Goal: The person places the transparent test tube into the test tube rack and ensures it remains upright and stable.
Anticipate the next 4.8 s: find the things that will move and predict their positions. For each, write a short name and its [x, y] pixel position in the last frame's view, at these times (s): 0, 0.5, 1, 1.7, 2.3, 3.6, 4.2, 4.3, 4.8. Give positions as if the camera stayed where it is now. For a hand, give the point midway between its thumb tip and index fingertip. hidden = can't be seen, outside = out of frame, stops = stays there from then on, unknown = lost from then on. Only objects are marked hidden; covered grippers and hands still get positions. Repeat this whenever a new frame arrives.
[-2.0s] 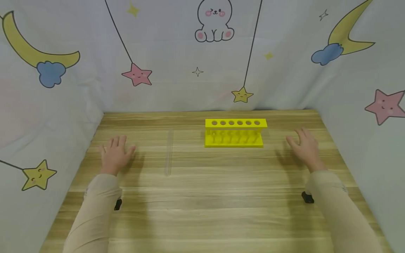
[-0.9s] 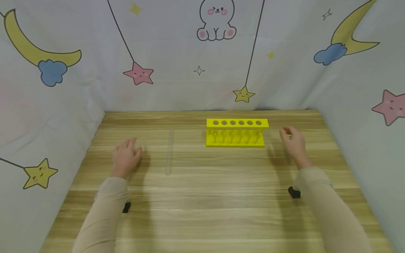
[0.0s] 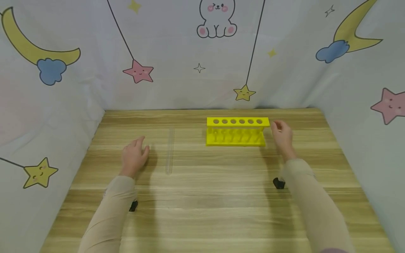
left hand: [144, 141] [149, 139] [153, 139] [155, 139] [157, 138] [159, 138] [163, 138] [163, 138] [166, 139]
right hand: [268, 122] [265, 119] [262, 117] [261, 116] [260, 116] stops

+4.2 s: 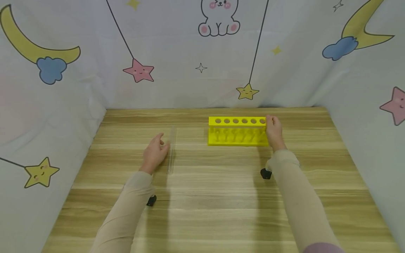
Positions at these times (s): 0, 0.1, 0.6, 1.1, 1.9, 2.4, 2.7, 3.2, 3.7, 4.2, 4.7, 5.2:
transparent test tube: [172, 150] [172, 150] [172, 150] [172, 150] [172, 150] [172, 151] [172, 150] [171, 149] [170, 147] [171, 144] [172, 141] [173, 139]
left hand: [164, 138] [165, 138] [167, 139] [169, 141] [171, 142] [170, 143] [170, 143] [170, 141] [170, 139] [171, 136] [172, 133] [172, 131]

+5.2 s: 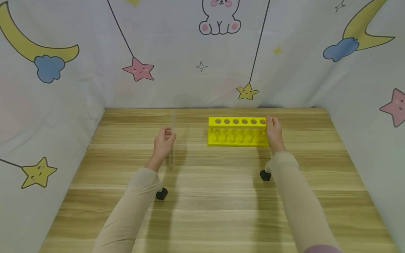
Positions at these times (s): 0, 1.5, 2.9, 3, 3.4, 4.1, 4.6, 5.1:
transparent test tube: [173, 139] [174, 134] [176, 125] [176, 125] [179, 122] [184, 117] [188, 112] [192, 108]
left hand: [171, 131] [174, 127] [176, 119] [176, 119] [178, 119] [184, 113] [187, 109] [191, 105]

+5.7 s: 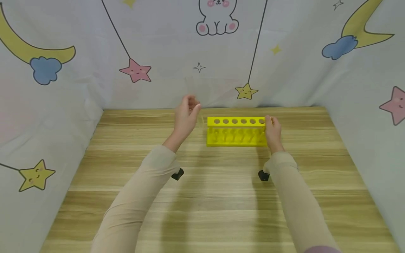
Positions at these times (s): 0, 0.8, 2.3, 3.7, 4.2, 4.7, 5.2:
transparent test tube: [197, 104] [206, 101] [215, 97] [217, 102] [217, 106] [217, 109] [217, 112]
left hand: [195, 101] [206, 98] [215, 97] [217, 101] [217, 104] [217, 106] [217, 109]

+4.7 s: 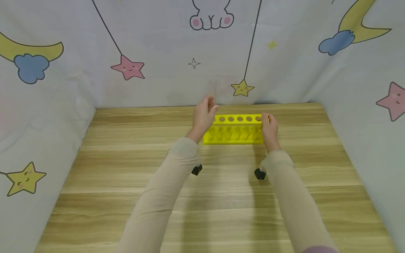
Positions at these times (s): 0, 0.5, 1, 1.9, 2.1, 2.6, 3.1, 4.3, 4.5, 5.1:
transparent test tube: [213, 106] [213, 110] [213, 112] [212, 114] [212, 115] stops
left hand: [212, 103] [213, 106] [213, 109] [212, 111] [212, 112] [212, 115] [212, 114] [212, 113] [210, 113] [206, 117]

